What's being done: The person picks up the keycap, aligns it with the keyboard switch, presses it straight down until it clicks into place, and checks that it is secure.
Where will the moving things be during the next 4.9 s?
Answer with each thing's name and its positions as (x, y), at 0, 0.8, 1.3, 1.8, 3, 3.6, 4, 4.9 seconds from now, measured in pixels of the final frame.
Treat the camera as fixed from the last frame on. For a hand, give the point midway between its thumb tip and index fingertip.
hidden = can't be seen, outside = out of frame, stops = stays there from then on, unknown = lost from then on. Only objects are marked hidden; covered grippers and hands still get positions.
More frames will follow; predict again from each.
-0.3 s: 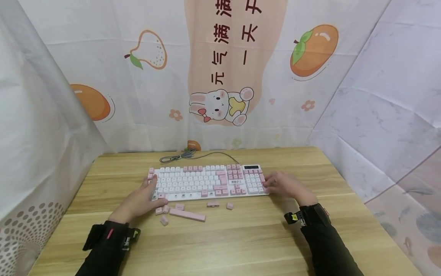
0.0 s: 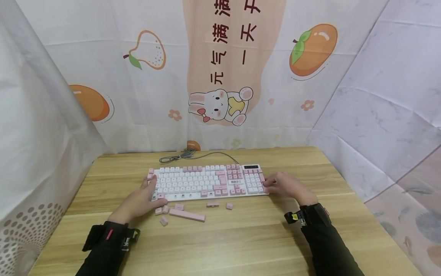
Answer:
right hand: (269, 190) (271, 175) (270, 181) (264, 180) (236, 193) (229, 207) (231, 212) (231, 210)

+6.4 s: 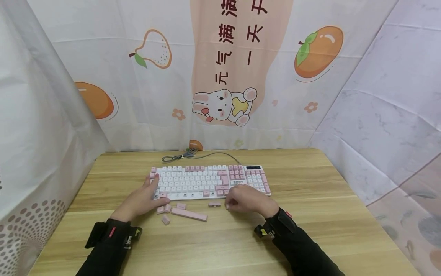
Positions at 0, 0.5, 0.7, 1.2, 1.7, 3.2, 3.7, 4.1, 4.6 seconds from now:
small pink keycap: (228, 205) (226, 204) (220, 194) (213, 191) stops
right hand: (231, 210) (229, 206) (224, 197) (217, 194) (216, 196) stops

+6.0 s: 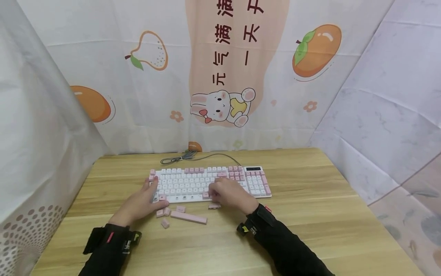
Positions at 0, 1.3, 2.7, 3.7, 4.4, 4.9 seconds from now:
left hand: (164, 191) (174, 192) (182, 215) (179, 220) stops
right hand: (215, 199) (209, 198) (202, 225) (203, 226) (204, 222) (203, 220)

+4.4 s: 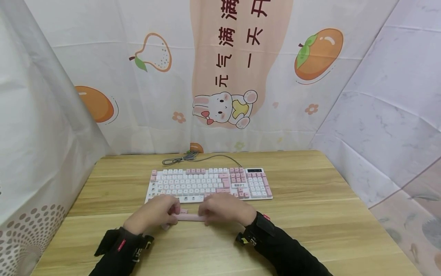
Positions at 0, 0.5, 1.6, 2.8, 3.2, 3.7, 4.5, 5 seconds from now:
long pink spacebar keycap: (189, 218) (188, 219) (185, 199) stops
left hand: (181, 221) (181, 221) (178, 201) stops
right hand: (206, 223) (205, 221) (201, 201) (199, 199) (195, 203) stops

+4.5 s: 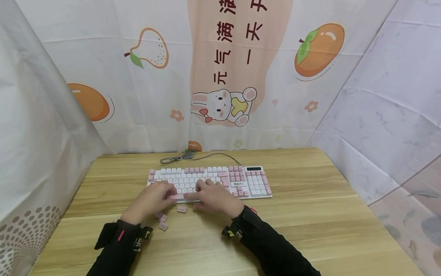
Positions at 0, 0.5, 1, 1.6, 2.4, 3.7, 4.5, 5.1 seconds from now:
right hand: (191, 204) (191, 204) (191, 204) (191, 203) (192, 205) (222, 199) (218, 205) (220, 208)

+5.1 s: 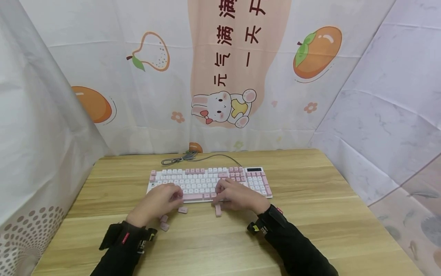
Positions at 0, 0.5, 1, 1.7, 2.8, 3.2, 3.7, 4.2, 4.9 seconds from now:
medium-length pink keycap: (218, 209) (210, 208) (209, 208) hidden (209, 210) stops
left hand: (186, 202) (189, 202) (209, 208) (217, 212) (215, 214) stops
right hand: (220, 208) (217, 211) (221, 192) (227, 184) unknown

